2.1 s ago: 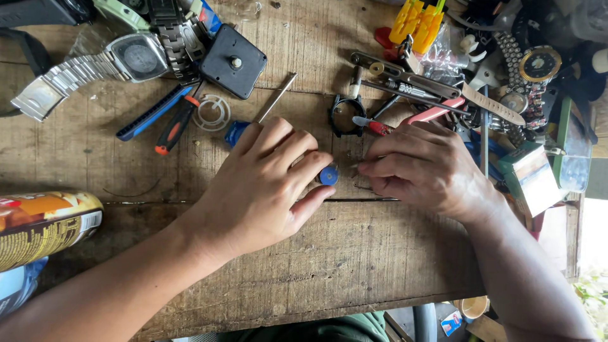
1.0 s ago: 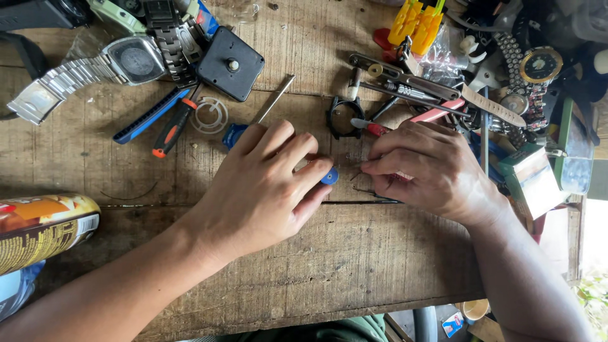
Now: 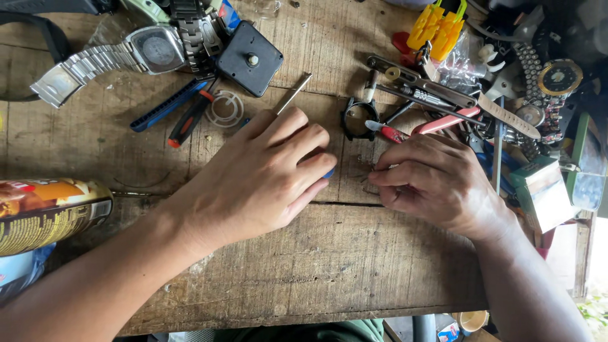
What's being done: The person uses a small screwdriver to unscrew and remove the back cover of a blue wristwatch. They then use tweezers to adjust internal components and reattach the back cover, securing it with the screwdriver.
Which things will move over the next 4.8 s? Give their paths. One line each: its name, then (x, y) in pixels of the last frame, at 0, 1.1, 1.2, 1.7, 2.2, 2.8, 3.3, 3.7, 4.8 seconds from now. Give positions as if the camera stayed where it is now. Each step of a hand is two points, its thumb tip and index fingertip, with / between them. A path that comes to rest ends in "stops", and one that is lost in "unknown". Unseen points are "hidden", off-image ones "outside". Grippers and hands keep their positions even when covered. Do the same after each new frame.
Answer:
small blue watch dial with movement: (328, 173) (323, 166) (323, 165) (321, 166) (317, 167) stops
left hand: (323, 186)/(321, 163) (332, 178)/(309, 163) (331, 178)/(309, 165) (324, 178)/(310, 163) (316, 183)/(316, 156) (314, 185)/(310, 160) stops
right hand: (374, 181)/(377, 179) (377, 172)/(380, 174) (377, 172)/(380, 174) (377, 170)/(379, 172) (366, 177)/(369, 177) (345, 175)/(346, 172) (345, 177)/(342, 172) (344, 178)/(340, 171) (349, 173)/(346, 159)

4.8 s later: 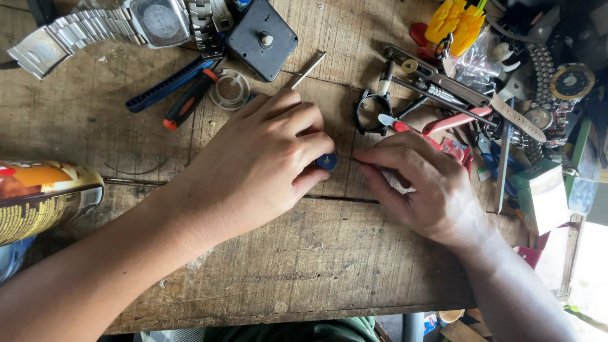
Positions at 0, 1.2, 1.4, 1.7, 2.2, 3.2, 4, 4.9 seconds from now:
right hand: (364, 167)/(363, 153) (354, 175)/(347, 163) (352, 176)/(348, 164) (355, 178)/(345, 163) (358, 180)/(344, 166) (357, 171)/(339, 166) (350, 177)/(343, 166) (362, 160)/(360, 153)

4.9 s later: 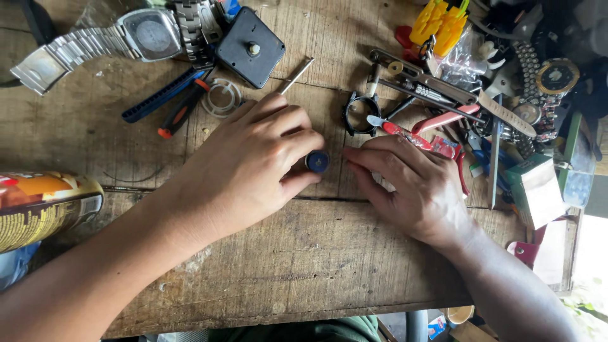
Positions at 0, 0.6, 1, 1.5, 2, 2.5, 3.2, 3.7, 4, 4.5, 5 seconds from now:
small blue watch dial with movement: (317, 161) (317, 161) (319, 163) (299, 138) (304, 146) (296, 145) (320, 148) (333, 153) (321, 136) (301, 126) (293, 121)
metal tweezers: hidden hidden hidden hidden hidden hidden hidden hidden (393, 146) (411, 145) (344, 162)
left hand: (315, 181)/(314, 148) (314, 183)/(306, 151) (318, 180)/(315, 151) (305, 147)/(288, 124) (310, 160)/(296, 138) (286, 157)/(303, 131) (315, 167)/(334, 116) (328, 166)/(346, 125) (319, 157)/(333, 118) (310, 136)/(313, 104) (297, 129)/(302, 98)
right hand: (352, 160)/(349, 154) (350, 164)/(347, 156) (358, 159)/(353, 150) (349, 163)/(344, 153) (348, 159)/(343, 151) (349, 160)/(345, 150) (351, 157)/(350, 147) (358, 157)/(358, 144) (376, 149)/(374, 136) (398, 143)/(396, 134) (313, 177)/(331, 140)

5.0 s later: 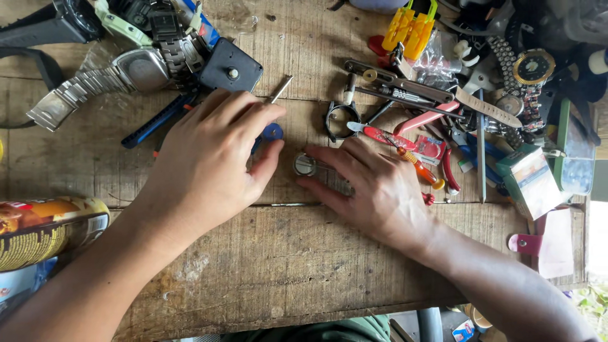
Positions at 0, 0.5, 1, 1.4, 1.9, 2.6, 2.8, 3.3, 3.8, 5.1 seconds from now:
small blue watch dial with movement: (273, 133) (278, 140) (292, 162) stops
round silver watch back cover: (305, 164) (343, 155) (336, 168) stops
metal tweezers: (325, 167) (366, 150) (362, 162) hidden hidden hidden hidden hidden hidden hidden
left hand: (277, 140)/(279, 112) (284, 145)/(286, 115) (299, 172)/(301, 136) (292, 173)/(284, 150) (291, 176)/(285, 153) (295, 174)/(291, 153) (295, 175)/(289, 149) (291, 175)/(280, 157) stops
right hand: (297, 184)/(310, 147) (339, 165)/(345, 141) (340, 173)/(339, 144) (335, 175)/(326, 162) (336, 173)/(325, 162) (340, 163)/(331, 152) (334, 164)/(327, 155) (326, 171)/(318, 164) (324, 168)/(318, 166) (321, 168)/(316, 166)

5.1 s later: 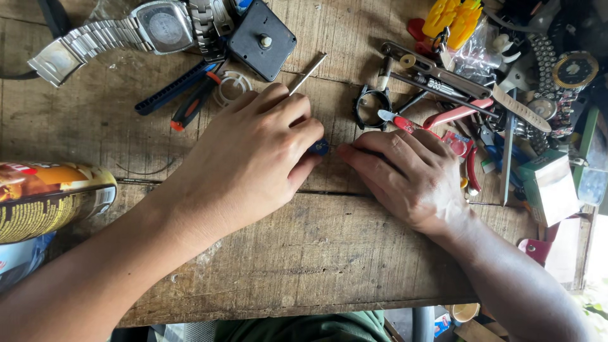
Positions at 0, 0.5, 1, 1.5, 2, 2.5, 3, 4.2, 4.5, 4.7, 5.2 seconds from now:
small blue watch dial with movement: (319, 147) (319, 147) (320, 148) (320, 149) (320, 148) (319, 147) (320, 146) (335, 154) stops
left hand: (314, 160)/(306, 139) (314, 161)/(305, 142) (317, 163)/(306, 141) (316, 162)/(306, 140) (314, 160)/(307, 139) (309, 159)/(305, 140) (320, 161)/(307, 140) (334, 167)/(323, 143) (333, 167)/(322, 143) (334, 168)/(322, 144) (354, 163)/(341, 140)
right hand: (349, 155)/(345, 152) (352, 160)/(345, 149) (365, 143)/(361, 131) (346, 162)/(338, 151) (346, 166)/(333, 151) (346, 171)/(331, 157) (382, 145)/(383, 129) (388, 167)/(384, 155) (386, 166)/(382, 154) (387, 163)/(383, 151) (391, 162)/(388, 150)

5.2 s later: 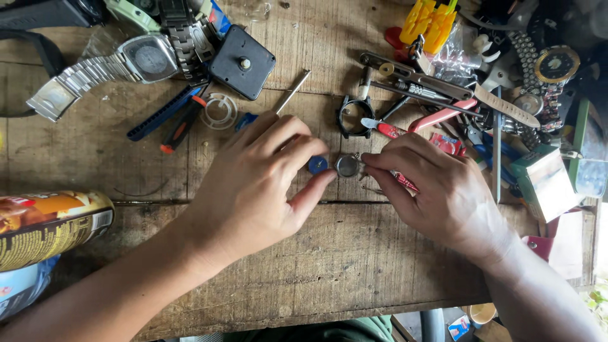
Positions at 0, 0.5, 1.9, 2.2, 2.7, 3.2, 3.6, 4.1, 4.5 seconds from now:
left hand: (336, 175)/(321, 153) (335, 169)/(330, 169) (326, 164)/(316, 168) (326, 166)/(315, 168) (308, 157)/(308, 147) (308, 161)/(303, 157) stops
right hand: (373, 171)/(368, 159) (365, 175)/(363, 165) (367, 171)/(364, 161) (363, 170)/(366, 168) (356, 175)/(342, 164) (350, 172)/(341, 165) stops

